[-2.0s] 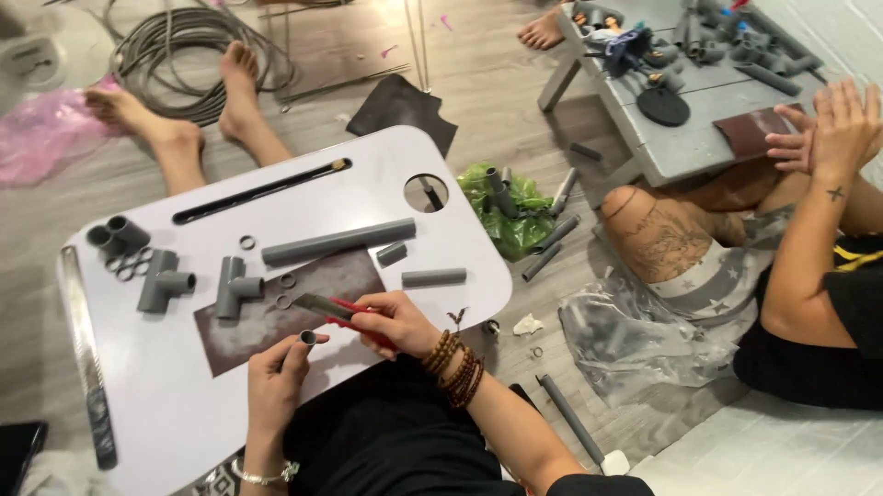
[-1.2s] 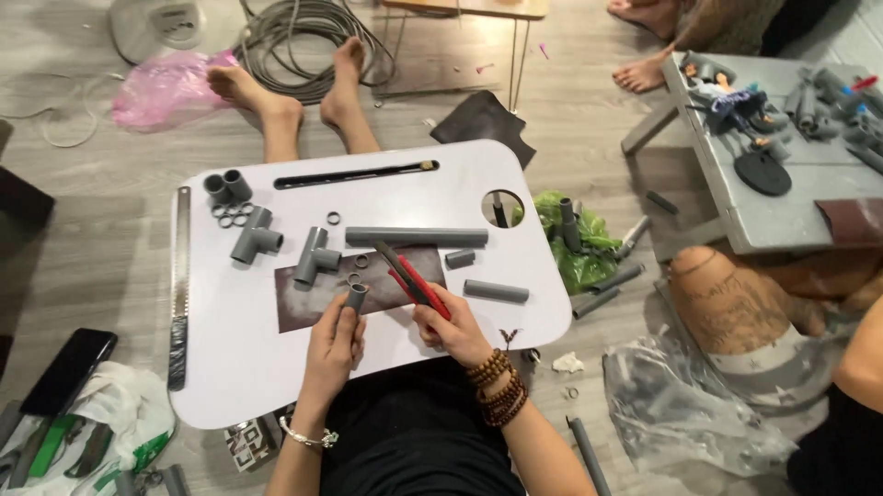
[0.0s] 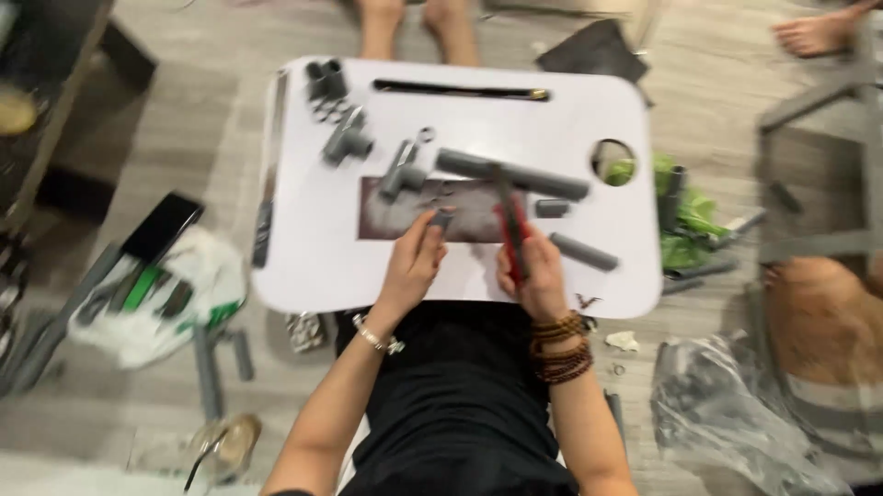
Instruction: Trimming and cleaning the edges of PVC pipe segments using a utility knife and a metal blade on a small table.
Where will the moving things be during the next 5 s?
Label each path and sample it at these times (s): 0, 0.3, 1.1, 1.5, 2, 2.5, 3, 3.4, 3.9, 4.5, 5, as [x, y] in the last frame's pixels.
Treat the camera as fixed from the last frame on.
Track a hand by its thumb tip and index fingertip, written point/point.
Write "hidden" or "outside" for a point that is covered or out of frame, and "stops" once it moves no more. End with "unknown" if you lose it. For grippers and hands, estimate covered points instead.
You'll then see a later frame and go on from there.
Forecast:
red utility knife: [513, 234] [512, 245] [497, 279] [530, 269] [542, 264] [541, 263] [528, 276] [508, 279] [501, 292] [449, 300] [448, 306]
short gray PVC pipe segment: [439, 226] [447, 236] [447, 251] [441, 251] [423, 239] [439, 241] [451, 244] [449, 251] [447, 261] [406, 273] [407, 274]
left hand: [435, 227]/[452, 211] [460, 244]/[461, 217] [464, 264]/[464, 243] [462, 264]/[460, 249] [436, 236]/[444, 223] [445, 245]/[438, 233] [458, 258]/[457, 229] [465, 269]/[465, 233] [474, 278]/[467, 258] [412, 275]/[413, 256] [418, 276]/[418, 256]
right hand: [532, 236]/[508, 223] [525, 255]/[505, 237] [492, 292]/[497, 258] [516, 280]/[525, 243] [543, 269]/[528, 264] [543, 273]/[528, 256] [514, 283]/[524, 251] [510, 295]/[512, 260] [503, 306]/[508, 271] [452, 322]/[451, 273] [451, 330]/[450, 284]

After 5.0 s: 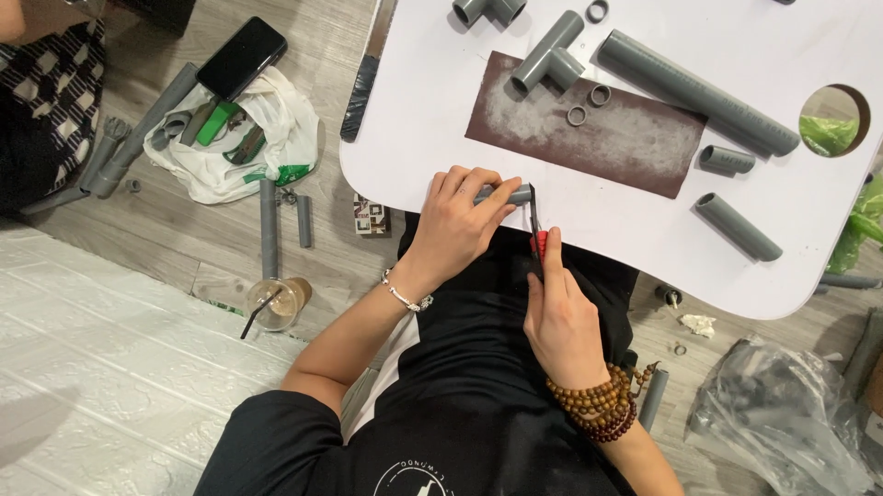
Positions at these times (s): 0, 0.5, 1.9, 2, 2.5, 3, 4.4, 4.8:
red utility knife: [539, 247] [540, 246] [540, 234] [541, 237] [542, 241] [549, 232] [617, 258] [627, 265]
short gray PVC pipe segment: [501, 196] [503, 195] [497, 194] [499, 191] [499, 190] [504, 176] [503, 173] [500, 180]
left hand: [514, 202]/[521, 177] [515, 204]/[521, 179] [516, 205]/[519, 181] [514, 204]/[517, 180] [513, 199]/[520, 175] [513, 193]/[522, 166] [512, 180]/[515, 155] [521, 184]/[514, 163]
right hand: [533, 273]/[551, 223] [533, 274]/[548, 224] [532, 265]/[545, 217] [533, 271]/[545, 221] [536, 274]/[552, 222] [539, 271]/[557, 219] [590, 278]/[615, 218] [604, 270]/[616, 237]

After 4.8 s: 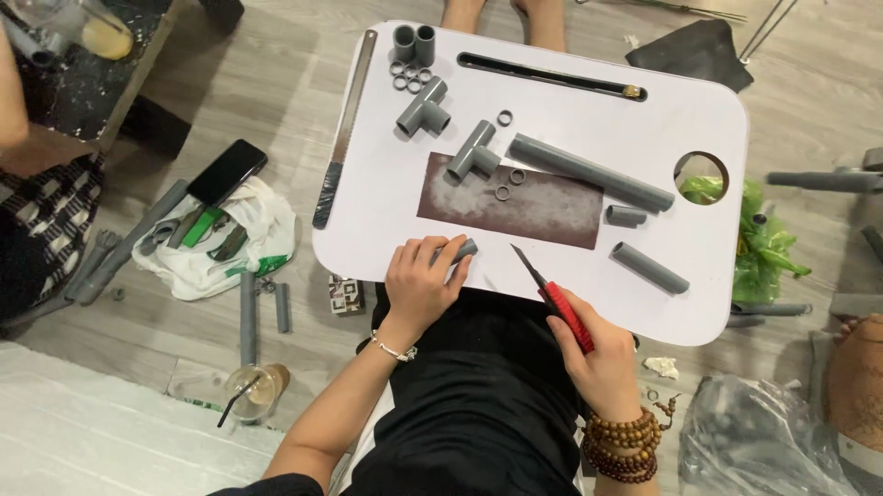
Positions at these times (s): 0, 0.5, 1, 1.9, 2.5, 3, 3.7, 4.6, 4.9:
red utility knife: [563, 310] [614, 297] [624, 307] [667, 289] [638, 161] stops
short gray PVC pipe segment: [453, 254] [457, 254] [457, 252] [459, 250] [444, 246] [299, 208] [501, 243] [502, 244] [509, 256]
hacksaw blade with black taped handle: [345, 128] [345, 128] [345, 128] [345, 128] [345, 128] [348, 138] [738, 156] [517, 213] [516, 212]
left hand: [471, 255]/[463, 238] [473, 255]/[465, 240] [473, 252]/[466, 236] [475, 251]/[467, 235] [455, 247]/[444, 228] [324, 211]/[305, 206] [523, 250]/[519, 233] [514, 249]/[510, 228] [516, 258]/[510, 237]
right hand: [551, 320]/[556, 291] [601, 302]/[606, 284] [611, 326]/[624, 273] [666, 304]/[663, 269] [657, 158]/[651, 142] [656, 207]/[659, 176] [629, 267]/[617, 237] [547, 298]/[546, 260] [546, 300]/[545, 263]

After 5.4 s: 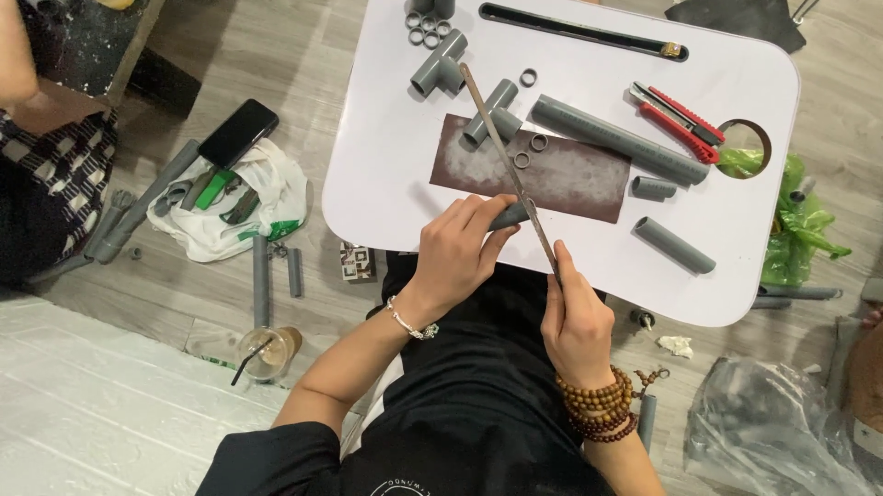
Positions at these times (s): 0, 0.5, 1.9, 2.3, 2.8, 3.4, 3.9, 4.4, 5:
short gray PVC pipe segment: [506, 216] [508, 234] [483, 230] [459, 216] [425, 221] [419, 209] [423, 204] stops
hacksaw blade with black taped handle: [516, 182] [503, 197] [497, 221] [485, 211] [452, 222] [443, 213] [457, 209] [447, 199] [455, 212]
left hand: [517, 220]/[512, 198] [518, 236]/[513, 212] [500, 226]/[488, 207] [472, 221]/[466, 195] [442, 225]/[438, 206] [438, 214]/[432, 193] [435, 212]/[432, 189] stops
right hand: [555, 276]/[556, 238] [556, 291]/[555, 253] [557, 297]/[547, 261] [533, 287]/[522, 244] [496, 295]/[475, 251] [495, 297]/[467, 247] [496, 297]/[482, 245] [493, 287]/[479, 234] [495, 298]/[482, 251]

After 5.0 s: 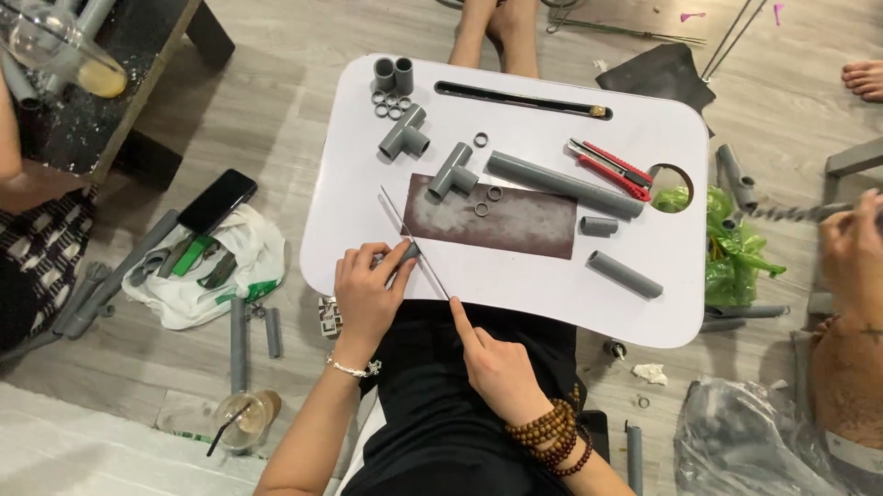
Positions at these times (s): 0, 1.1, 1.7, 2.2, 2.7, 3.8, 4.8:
short gray PVC pipe segment: [397, 256] [393, 268] [391, 266] [391, 268] [393, 265] [392, 264] [412, 276]
hacksaw blade with black taped handle: [426, 263] [423, 274] [420, 272] [423, 273] [424, 269] [421, 270] [470, 265]
left hand: [412, 261]/[407, 242] [410, 270]/[404, 255] [408, 268]/[402, 253] [406, 268]/[399, 251] [407, 266]/[400, 247] [407, 267]/[398, 248] [431, 281]/[418, 257]
right hand: [470, 342]/[454, 297] [465, 347]/[444, 304] [462, 349]/[442, 307] [465, 348]/[451, 305] [466, 347]/[453, 305] [466, 351]/[450, 308] [527, 350]/[518, 322]

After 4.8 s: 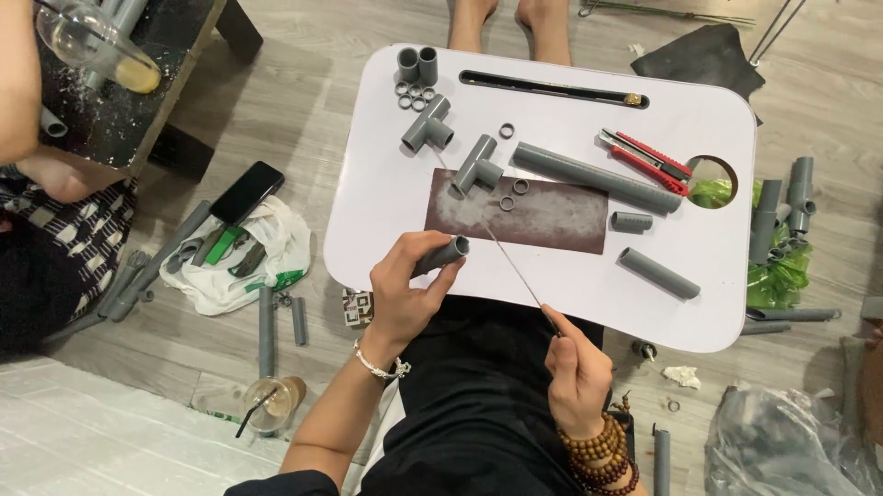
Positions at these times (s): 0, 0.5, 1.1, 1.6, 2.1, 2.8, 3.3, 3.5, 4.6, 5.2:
short gray PVC pipe segment: [440, 256] [451, 269] [462, 279] [463, 288] [488, 301] [487, 283] [489, 282] [485, 283] [477, 281] [469, 272]
hacksaw blade with black taped handle: [501, 248] [480, 257] [473, 272] [468, 273] [477, 264] [483, 248] [485, 255] [478, 253] [468, 251] [471, 243]
left hand: [460, 263]/[448, 237] [473, 279]/[461, 254] [479, 288]/[462, 266] [487, 303]/[466, 277] [514, 322]/[490, 289] [511, 296]/[512, 276] [516, 296]/[519, 278] [511, 293]/[512, 278] [504, 285]/[500, 267] [490, 278]/[487, 265]
right hand: [557, 337]/[548, 308] [540, 348]/[540, 319] [532, 361]/[537, 331] [528, 356]/[533, 325] [535, 348]/[539, 315] [537, 336]/[541, 305] [540, 340]/[542, 309] [539, 337]/[539, 306] [527, 332]/[537, 292] [526, 315]/[533, 274]

